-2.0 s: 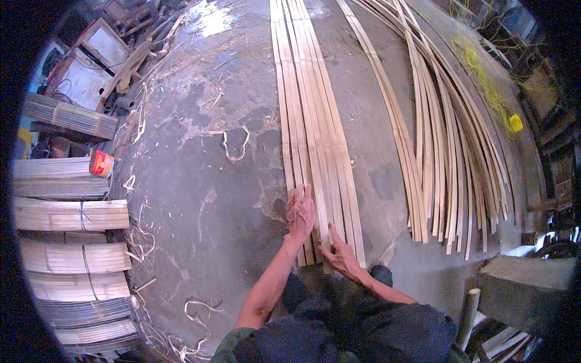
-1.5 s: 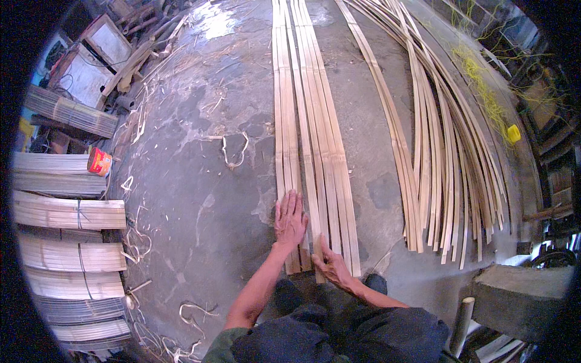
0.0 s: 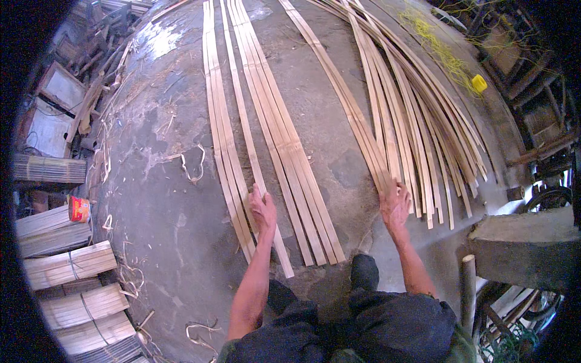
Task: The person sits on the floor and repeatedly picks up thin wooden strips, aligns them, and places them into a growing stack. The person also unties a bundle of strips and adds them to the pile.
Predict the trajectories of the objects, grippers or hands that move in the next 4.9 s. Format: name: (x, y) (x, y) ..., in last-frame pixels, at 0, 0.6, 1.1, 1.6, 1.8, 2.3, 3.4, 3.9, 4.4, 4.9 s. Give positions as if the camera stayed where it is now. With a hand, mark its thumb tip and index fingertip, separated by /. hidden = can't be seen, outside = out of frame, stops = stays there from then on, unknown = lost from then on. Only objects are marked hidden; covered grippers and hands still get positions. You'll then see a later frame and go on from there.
long thin bamboo strip: (249, 141) (248, 139) (248, 139) (248, 139) (248, 139) (248, 139) (250, 144) (256, 148) stops
long thin bamboo strip: (352, 123) (353, 114) (312, 135) (303, 136) (303, 135) (305, 131) (262, 146) (263, 149) stops
left hand: (266, 194)/(253, 184) (325, 214)/(316, 192) (326, 214)/(315, 192) (323, 212)/(314, 192) (324, 212)/(314, 191) (314, 210)/(304, 192) (271, 204)/(258, 195) (280, 205)/(264, 195) stops
right hand: (384, 194)/(393, 183) (387, 195)/(392, 185) (339, 219)/(343, 204) (332, 224)/(335, 209) (332, 223)/(337, 208) (338, 225)/(345, 208) (294, 246)/(297, 228) (296, 248)/(295, 226) (296, 244)/(298, 222) (304, 236)/(299, 220)

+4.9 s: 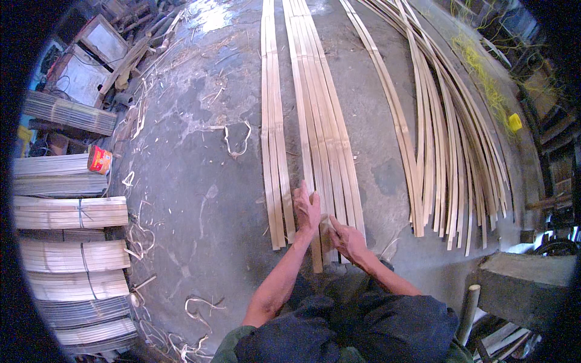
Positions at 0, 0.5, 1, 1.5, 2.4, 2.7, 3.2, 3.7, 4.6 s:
long thin bamboo strip: (303, 134) (274, 134) (244, 129) stops
long thin bamboo strip: (398, 130) (398, 130) (401, 130) (355, 137) (354, 139) (355, 141) (356, 142) (360, 140) (305, 141)
left hand: (315, 194)/(302, 181) (286, 198)/(273, 184) (260, 207)/(245, 194) (355, 215)/(350, 193) (353, 216)/(350, 193) (353, 216)/(353, 194) (353, 215)/(353, 194) (354, 213)/(353, 194) (315, 196)/(303, 182)
right hand: (333, 232)/(332, 216) (415, 209)/(426, 198) (418, 208)/(425, 202) (366, 222)/(373, 209) (362, 225)/(369, 210) (362, 225)/(369, 210) (362, 228)/(370, 213) (368, 232)/(379, 215) (314, 246)/(322, 220)

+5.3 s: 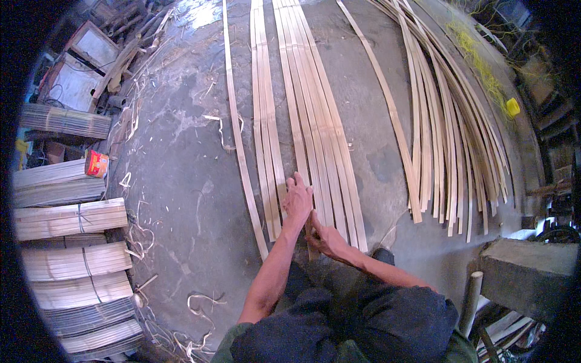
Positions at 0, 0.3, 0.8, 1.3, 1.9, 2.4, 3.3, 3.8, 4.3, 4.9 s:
long thin bamboo strip: (395, 118) (395, 118) (395, 118) (397, 113) (358, 123) (350, 121) (288, 130) (278, 126) (249, 124) (249, 131)
left hand: (310, 189)/(293, 173) (314, 189)/(297, 173) (312, 192)/(294, 175) (360, 214)/(357, 192) (359, 212)/(351, 189) (355, 211)/(351, 190) (298, 185)/(301, 191) (296, 181)/(294, 185) (261, 179)/(246, 167) (262, 183)/(249, 171)
right hand: (308, 237)/(315, 208) (312, 237)/(318, 209) (396, 194)/(405, 180) (412, 196)/(420, 186) (367, 215)/(376, 200) (365, 220)/(373, 207) (308, 237)/(310, 215) (312, 240)/(311, 223) (313, 241)/(312, 227) (319, 239)/(317, 230)

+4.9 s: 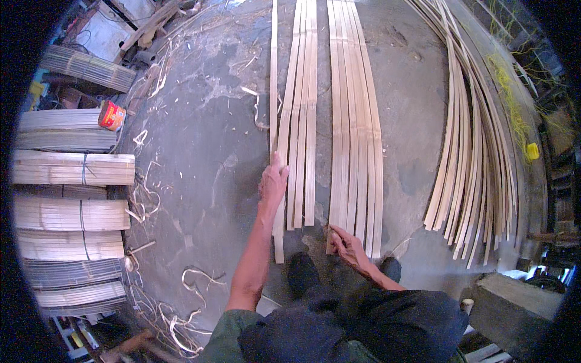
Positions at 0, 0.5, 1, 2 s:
left hand: (287, 169)/(276, 153) (291, 166)/(278, 149) (298, 167)/(284, 149) (273, 176)/(263, 172)

